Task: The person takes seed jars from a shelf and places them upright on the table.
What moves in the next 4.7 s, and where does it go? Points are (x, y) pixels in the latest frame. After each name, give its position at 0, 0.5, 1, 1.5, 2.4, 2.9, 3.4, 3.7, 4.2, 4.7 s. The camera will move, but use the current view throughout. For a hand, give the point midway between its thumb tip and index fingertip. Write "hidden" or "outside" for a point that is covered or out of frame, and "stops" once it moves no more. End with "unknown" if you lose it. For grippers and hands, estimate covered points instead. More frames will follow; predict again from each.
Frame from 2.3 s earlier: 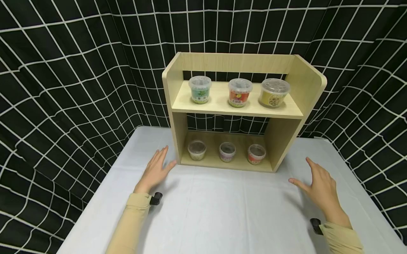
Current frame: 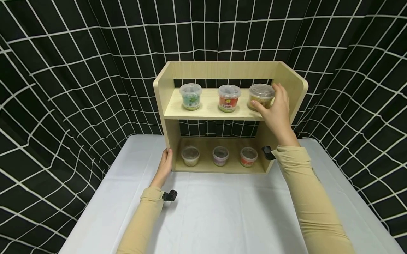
wide seed jar with yellow label: (261, 97) (260, 97) (264, 95) (255, 98) (209, 148) (197, 164) (191, 174) (189, 178) stops
right hand: (267, 92) (267, 92) (270, 92) (261, 98) (214, 149) (203, 166) (196, 175) (194, 179) stops

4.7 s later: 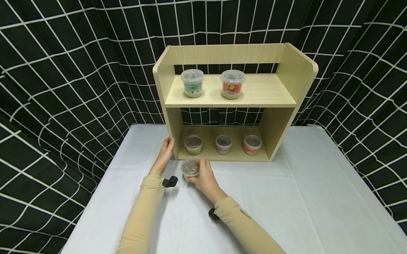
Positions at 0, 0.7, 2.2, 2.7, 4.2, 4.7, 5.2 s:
seed jar with red flower label: (232, 84) (232, 84) (232, 84) (232, 84) (241, 81) (236, 113) (236, 137)
right hand: (196, 172) (196, 174) (250, 97) (249, 76) (251, 80) (247, 113) (246, 138)

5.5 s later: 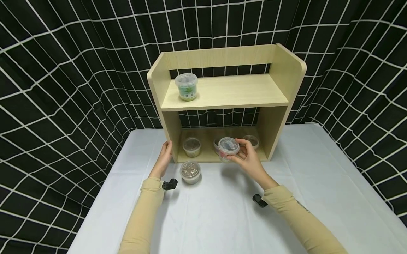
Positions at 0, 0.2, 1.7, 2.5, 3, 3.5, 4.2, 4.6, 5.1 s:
seed jar with red flower label: (228, 149) (226, 156) (222, 170) stops
right hand: (236, 149) (234, 155) (229, 170) (230, 171) (229, 172) (229, 172) (232, 162) (227, 145) (219, 120)

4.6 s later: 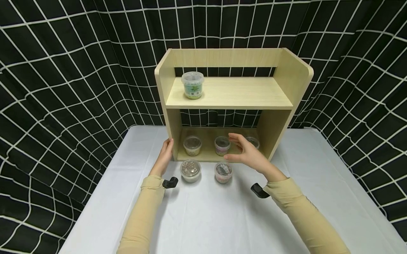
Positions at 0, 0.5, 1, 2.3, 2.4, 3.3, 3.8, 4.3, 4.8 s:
seed jar with green label: (193, 85) (193, 85) (193, 85) (193, 85) (192, 85) (193, 84) (193, 83) (208, 74) (229, 75)
right hand: (230, 146) (225, 120) (220, 99) (200, 75) (200, 76) (199, 78) (199, 77) (214, 67) (237, 70)

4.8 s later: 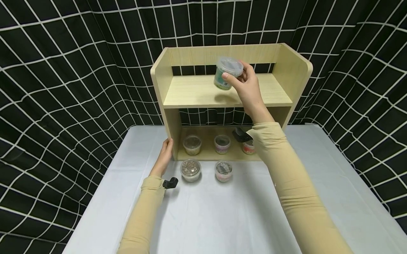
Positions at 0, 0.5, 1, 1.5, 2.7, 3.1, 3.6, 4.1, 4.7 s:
seed jar with green label: (227, 73) (239, 91) (247, 119) (256, 141) (255, 167) (254, 170) stops
right hand: (235, 67) (247, 87) (256, 116) (264, 139) (263, 165) (260, 167) (259, 169) stops

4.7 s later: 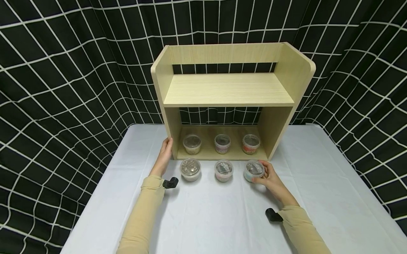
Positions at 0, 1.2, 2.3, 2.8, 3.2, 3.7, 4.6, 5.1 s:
right hand: (259, 171) (264, 143) (257, 135) (256, 137) (256, 138) (256, 141) (255, 143) (256, 136)

